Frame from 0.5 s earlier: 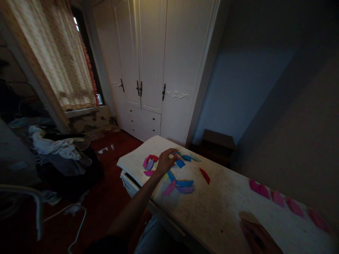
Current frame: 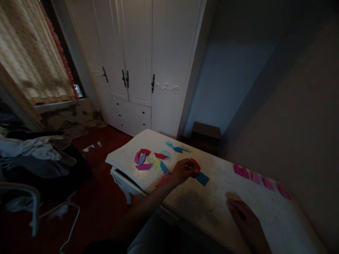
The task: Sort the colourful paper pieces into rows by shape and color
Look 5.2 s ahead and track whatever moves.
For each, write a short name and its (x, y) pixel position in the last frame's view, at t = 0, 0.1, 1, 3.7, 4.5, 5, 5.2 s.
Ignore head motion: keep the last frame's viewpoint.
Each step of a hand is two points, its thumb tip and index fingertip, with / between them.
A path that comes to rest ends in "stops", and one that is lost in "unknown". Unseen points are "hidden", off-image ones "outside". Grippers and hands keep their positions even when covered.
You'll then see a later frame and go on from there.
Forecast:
blue paper boat: (202, 179) (204, 174) (267, 195) (296, 207) stops
left hand: (200, 173)/(197, 166) (202, 177)/(198, 169) (266, 189)/(266, 186) (256, 234)/(252, 218) (198, 205)/(202, 201) (198, 202)/(202, 199) (197, 201)/(201, 199)
right hand: (230, 205)/(226, 200) (230, 205)/(226, 201) (230, 203)/(224, 197) (229, 212)/(222, 206) unknown

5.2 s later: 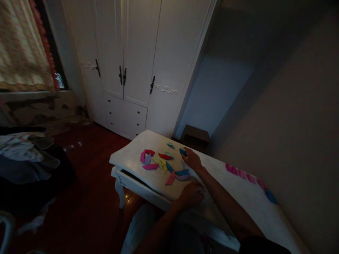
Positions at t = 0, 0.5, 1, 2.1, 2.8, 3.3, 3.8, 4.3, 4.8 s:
blue paper boat: (183, 152) (219, 172) (261, 192) (261, 188) (262, 192) stops
left hand: (203, 196)/(205, 193) (204, 192)/(206, 191) (204, 191)/(204, 188) (204, 194)/(204, 191) (203, 194)/(205, 192) (205, 194)/(207, 193) (176, 166)/(177, 165) (168, 161)/(170, 159) (170, 158)/(172, 153)
right hand: (183, 155)/(184, 148) (219, 174)/(220, 169) (259, 193)/(261, 192) (253, 191)/(257, 192) (246, 196)/(244, 194) (235, 198)/(229, 197) (235, 198)/(231, 197) stops

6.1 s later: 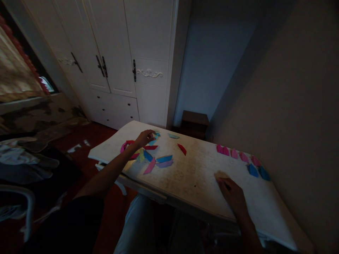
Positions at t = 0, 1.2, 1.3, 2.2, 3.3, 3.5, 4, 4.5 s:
light blue paper boat: (153, 141) (237, 169) (240, 167) (242, 165) stops
left hand: (156, 139)/(155, 135) (235, 163)/(234, 161) (238, 162)/(237, 162) (246, 173)/(244, 168) (215, 168)/(214, 166) (197, 175)/(198, 171) (176, 171)/(178, 171) (173, 172)/(177, 173)
right hand: (218, 180)/(216, 179) (217, 180)/(214, 183) (216, 180)/(213, 183) (215, 181)/(213, 184) (217, 180)/(214, 184) (217, 178)/(213, 181) (173, 145)/(172, 141) (158, 136)/(159, 135)

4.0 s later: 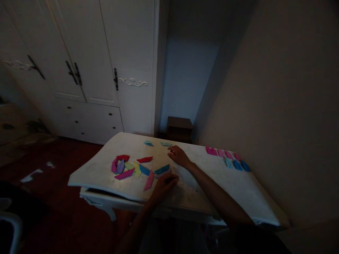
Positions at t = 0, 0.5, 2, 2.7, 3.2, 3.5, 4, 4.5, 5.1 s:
light blue paper boat: (149, 143) (148, 144) (174, 171) (184, 168) (208, 163) (219, 161) (221, 161) (220, 159) (221, 162)
left hand: (177, 180)/(178, 179) (174, 182)/(178, 182) (173, 176)/(173, 178) (176, 178)/(174, 174) (175, 177)/(174, 174) (174, 176)/(173, 173) stops
right hand: (169, 154)/(167, 150) (151, 146)/(151, 145) (184, 166)/(178, 167) (187, 167)/(186, 171) unknown

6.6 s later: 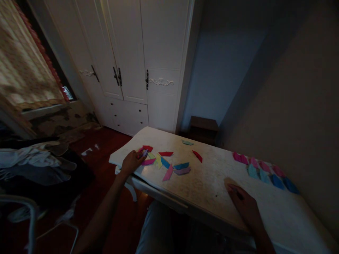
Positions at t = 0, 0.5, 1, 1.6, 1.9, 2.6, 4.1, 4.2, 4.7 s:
red paper boat: (148, 148) (148, 148) (149, 149) (148, 148) (149, 146) (155, 143) (207, 165) (217, 166) (238, 167)
left hand: (145, 156)/(144, 156) (145, 147)/(143, 143) (147, 148)/(149, 145) (145, 149)/(146, 145) (146, 146)/(147, 143) (152, 142)/(153, 137) (209, 159)/(209, 157) (219, 160)/(219, 157) (236, 161)/(237, 161)

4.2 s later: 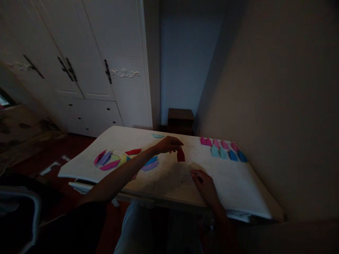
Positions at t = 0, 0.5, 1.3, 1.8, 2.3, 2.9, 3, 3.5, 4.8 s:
red paper boat: (181, 155) (204, 152) (208, 151) stops
left hand: (181, 149)/(183, 146) (202, 146)/(203, 146) (209, 156)/(209, 156) (211, 156)/(212, 155) (210, 156)/(211, 155) (203, 157)/(204, 156) (200, 159)/(201, 157) (187, 168)/(190, 167) (166, 174)/(168, 174)

